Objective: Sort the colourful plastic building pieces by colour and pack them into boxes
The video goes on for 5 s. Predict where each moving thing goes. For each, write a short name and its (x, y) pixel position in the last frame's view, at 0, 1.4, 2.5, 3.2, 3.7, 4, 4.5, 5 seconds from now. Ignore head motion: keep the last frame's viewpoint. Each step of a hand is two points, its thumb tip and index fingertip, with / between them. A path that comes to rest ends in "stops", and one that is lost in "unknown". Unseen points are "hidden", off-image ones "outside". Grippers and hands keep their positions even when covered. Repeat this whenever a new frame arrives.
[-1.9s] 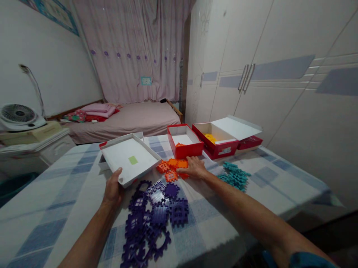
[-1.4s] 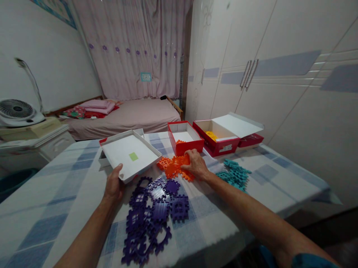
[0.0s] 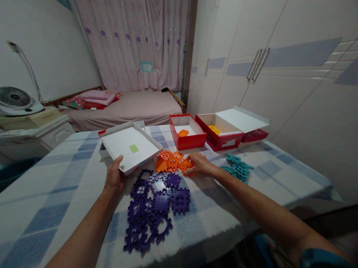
bunch of orange building pieces: (186, 165) (194, 123) (183, 133) hidden hidden hidden hidden hidden
bunch of orange building pieces: (167, 160) (167, 160) (168, 155) (181, 133) (184, 131) (184, 131) hidden hidden
bunch of orange building pieces: hidden hidden hidden (176, 163) (175, 165) (176, 160) (183, 129) (184, 129)
right hand: (185, 173)/(188, 163) (192, 122)/(194, 118) (166, 158)/(166, 150) (180, 129)/(181, 123) (175, 171)/(175, 163) (176, 162)/(178, 160) (182, 132)/(181, 125) (176, 143)/(179, 140)

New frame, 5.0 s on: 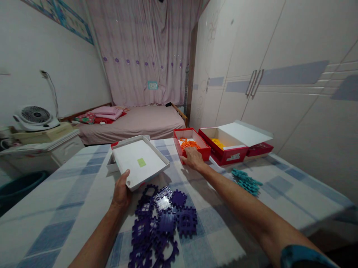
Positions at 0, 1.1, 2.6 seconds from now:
red shoebox base: (191, 144) (344, 196) (296, 177)
right hand: (181, 157)/(184, 154) outside (317, 202)/(316, 198)

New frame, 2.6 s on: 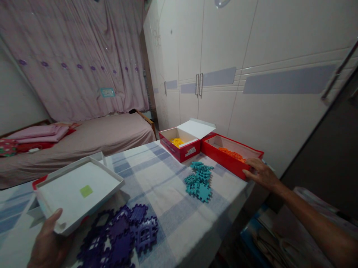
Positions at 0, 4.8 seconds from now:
shoebox lid, white inside with patterned top: (79, 192) (233, 147)
red shoebox base: (230, 156) (219, 157)
right hand: (243, 170)/(243, 167) (209, 132)/(211, 132)

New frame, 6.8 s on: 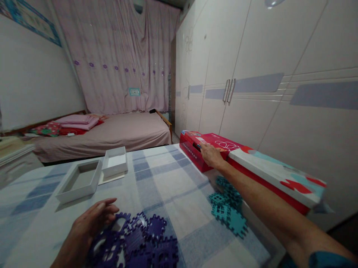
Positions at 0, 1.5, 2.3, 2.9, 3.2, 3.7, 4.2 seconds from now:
small white box tray: (115, 161) (115, 161) (115, 162) (170, 182) (175, 183) stops
bunch of teal building pieces: (229, 187) (229, 187) (229, 187) (229, 187) (225, 185) (220, 182) (216, 163)
left hand: (107, 204)/(112, 201) (108, 202)/(115, 201) (96, 199)/(105, 199) (101, 201)/(107, 201) (102, 201)/(108, 201) stops
right hand: (200, 148)/(199, 145) (190, 142)/(191, 143) (121, 172)/(119, 165) (185, 194)/(183, 191) (210, 186)/(210, 172) (219, 185)/(216, 177) (213, 166)/(212, 157)

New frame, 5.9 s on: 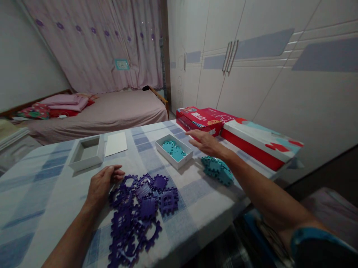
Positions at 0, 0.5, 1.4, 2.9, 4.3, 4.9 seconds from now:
bunch of teal building pieces: (218, 170) (213, 167) (200, 142) (175, 150) hidden hidden
bunch of teal building pieces: hidden hidden (209, 162) (207, 159) (173, 149) hidden
right hand: (189, 143)/(184, 137) (211, 176)/(209, 158) (205, 147)/(204, 149) (202, 160)/(198, 151) (196, 152)/(193, 146) (215, 172)/(209, 161)

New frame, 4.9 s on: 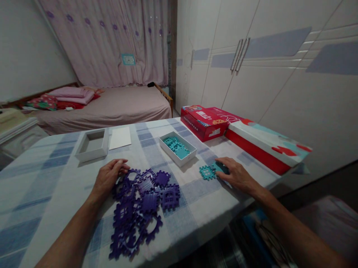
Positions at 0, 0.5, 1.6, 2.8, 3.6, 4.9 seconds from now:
small white box tray: (178, 149) (178, 149) (174, 148) (239, 150) (179, 151) (179, 151)
small white box with grey interior: (93, 144) (93, 144) (93, 144) (93, 144) (86, 145) (163, 152)
bunch of teal building pieces: (214, 170) (206, 172) (175, 145) hidden hidden hidden
right hand: (217, 171)/(212, 161) (202, 178)/(199, 166) (172, 159)/(181, 139) (241, 155)/(245, 144) (97, 160)/(86, 150) (172, 155)/(168, 147)

